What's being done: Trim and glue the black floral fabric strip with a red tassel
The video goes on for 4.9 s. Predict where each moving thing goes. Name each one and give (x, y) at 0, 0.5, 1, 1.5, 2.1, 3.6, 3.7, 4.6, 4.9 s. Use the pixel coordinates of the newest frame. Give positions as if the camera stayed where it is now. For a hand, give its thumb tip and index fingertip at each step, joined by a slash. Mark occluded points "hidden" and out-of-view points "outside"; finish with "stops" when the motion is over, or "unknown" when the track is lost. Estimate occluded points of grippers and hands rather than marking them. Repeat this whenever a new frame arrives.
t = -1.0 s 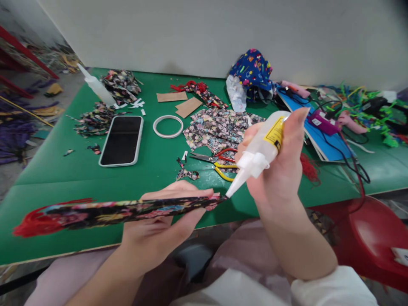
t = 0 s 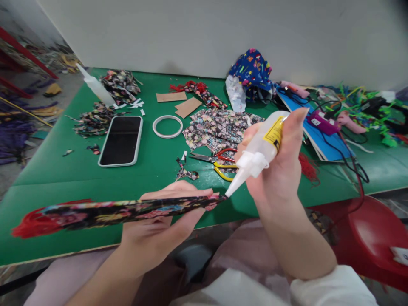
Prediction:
left hand: (197, 210)/(218, 199) (200, 208)/(218, 198) (201, 205)/(218, 200) (203, 204)/(219, 200) (202, 204)/(218, 200) (200, 208)/(218, 200) (200, 208)/(216, 200) (203, 204)/(217, 205) (204, 204)/(219, 205)
right hand: (307, 105)/(248, 143) (308, 104)/(247, 143) (293, 104)/(248, 141) (292, 104)/(242, 145) (305, 102)/(244, 144) (295, 105)/(248, 144) (296, 106)/(249, 143) (300, 103)/(249, 143) (301, 103)/(250, 143)

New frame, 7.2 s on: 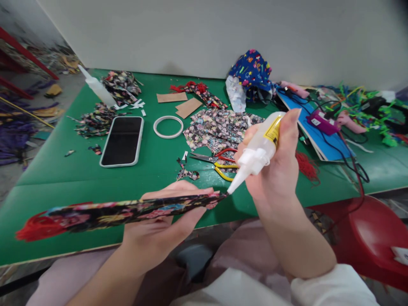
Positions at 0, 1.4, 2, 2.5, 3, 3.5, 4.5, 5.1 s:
black floral fabric strip with red tassel: (135, 211) (146, 206) (147, 217) (136, 216) (125, 200) (127, 199) (110, 208) (86, 239)
glue bottle with yellow label: (261, 144) (268, 143) (321, 135) (295, 198) (280, 205) (278, 250) (266, 247) hidden
left hand: (205, 200)/(217, 204) (204, 200)/(217, 198) (204, 209)/(213, 198) (202, 211)/(207, 199) (188, 198)/(185, 197) (187, 202)/(183, 211) (188, 200)/(177, 194) unknown
right hand: (295, 107)/(250, 142) (302, 110)/(246, 139) (325, 111)/(310, 104) (232, 214)/(256, 199) (211, 217)/(238, 219) (223, 219)/(226, 237) (213, 219)/(217, 228) (205, 205)/(232, 230)

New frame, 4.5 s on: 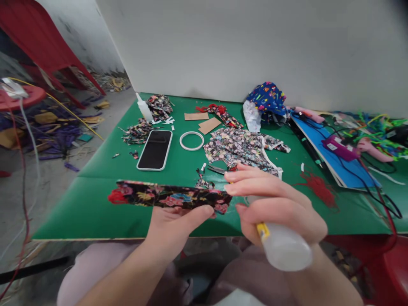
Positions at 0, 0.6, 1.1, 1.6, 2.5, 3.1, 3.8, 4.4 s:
black floral fabric strip with red tassel: (172, 196) (167, 211) (161, 228) (171, 209) (183, 192) (182, 191) (188, 169) (189, 173)
glue bottle with yellow label: (279, 240) (289, 230) (307, 225) (282, 188) (256, 179) (244, 179) (247, 167) (222, 176)
right hand: (236, 218)/(242, 221) (234, 204)/(255, 219) (242, 201)/(270, 218) (240, 202)/(260, 193) (238, 189)/(245, 185) (241, 177)/(239, 183) (260, 141)/(244, 160) (231, 155)/(216, 171)

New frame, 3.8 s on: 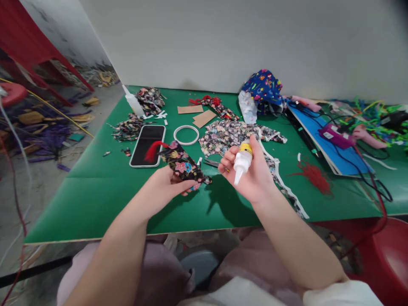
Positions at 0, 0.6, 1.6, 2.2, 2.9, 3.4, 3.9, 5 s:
glue bottle with yellow label: (244, 159) (217, 169) (220, 169) (222, 165) (214, 163) (183, 186) (190, 183) (191, 189)
left hand: (199, 181)/(194, 178) (201, 188)/(204, 176) (192, 191)/(194, 190) (187, 184)/(193, 179) (170, 175)/(176, 171) (158, 174)/(165, 168) (183, 190)/(190, 177) (202, 196)/(207, 191)
right hand: (256, 131)/(239, 152) (226, 147)/(211, 164) (231, 149)/(219, 164) (236, 144)/(223, 161) (227, 155)/(217, 156) (187, 204)/(182, 183) (190, 198)/(185, 176) (216, 203)/(209, 196)

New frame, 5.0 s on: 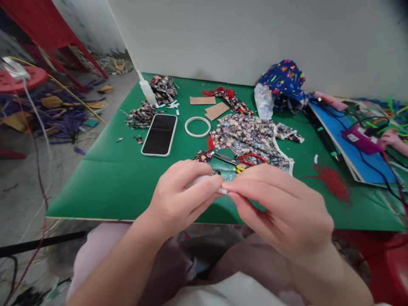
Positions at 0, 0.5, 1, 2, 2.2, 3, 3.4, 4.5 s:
glue bottle with yellow label: (205, 181) (206, 181) (213, 185) (219, 187) (220, 186) (218, 197) (217, 197) (189, 137)
left hand: (216, 189)/(222, 185) (217, 186)/(224, 184) (213, 186)/(222, 184) (216, 188)/(226, 187) (218, 187)/(227, 187) (218, 194)/(227, 192) (219, 198)/(233, 194) (193, 129)/(194, 129)
right hand: (232, 198)/(226, 190) (231, 188)/(228, 189) (232, 193)/(229, 195) (231, 192)/(228, 192) (231, 190)/(228, 194) (235, 199)/(230, 191) (233, 200)/(232, 198) (243, 153)/(245, 156)

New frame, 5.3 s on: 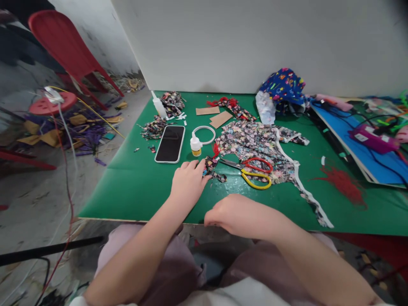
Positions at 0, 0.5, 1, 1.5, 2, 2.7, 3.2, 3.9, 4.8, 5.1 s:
black floral fabric strip with red tassel: (207, 167) (205, 167) (202, 163) (222, 161) (229, 148) (215, 143) hidden hidden hidden hidden
scissors with red and yellow handles: (244, 168) (243, 169) (260, 151) (264, 145) (278, 150) (265, 156) (274, 153) (304, 154) (257, 168) (258, 168)
left hand: (210, 174)/(205, 160) (202, 172)/(204, 155) (200, 164)/(203, 158) (212, 167)/(227, 164) (199, 161)/(190, 143) (216, 160)/(213, 156) (194, 155)/(184, 151) (202, 156)/(198, 154) (208, 161)/(203, 163) (211, 162)/(206, 163)
right hand: (217, 221)/(210, 227) (253, 175)/(251, 169) (263, 162)/(263, 151) (242, 150)/(254, 153) (237, 171)/(257, 169) (237, 173)/(250, 158) (245, 188)/(270, 158) (279, 167)/(299, 149) (251, 179)/(251, 155) (252, 178)/(253, 156)

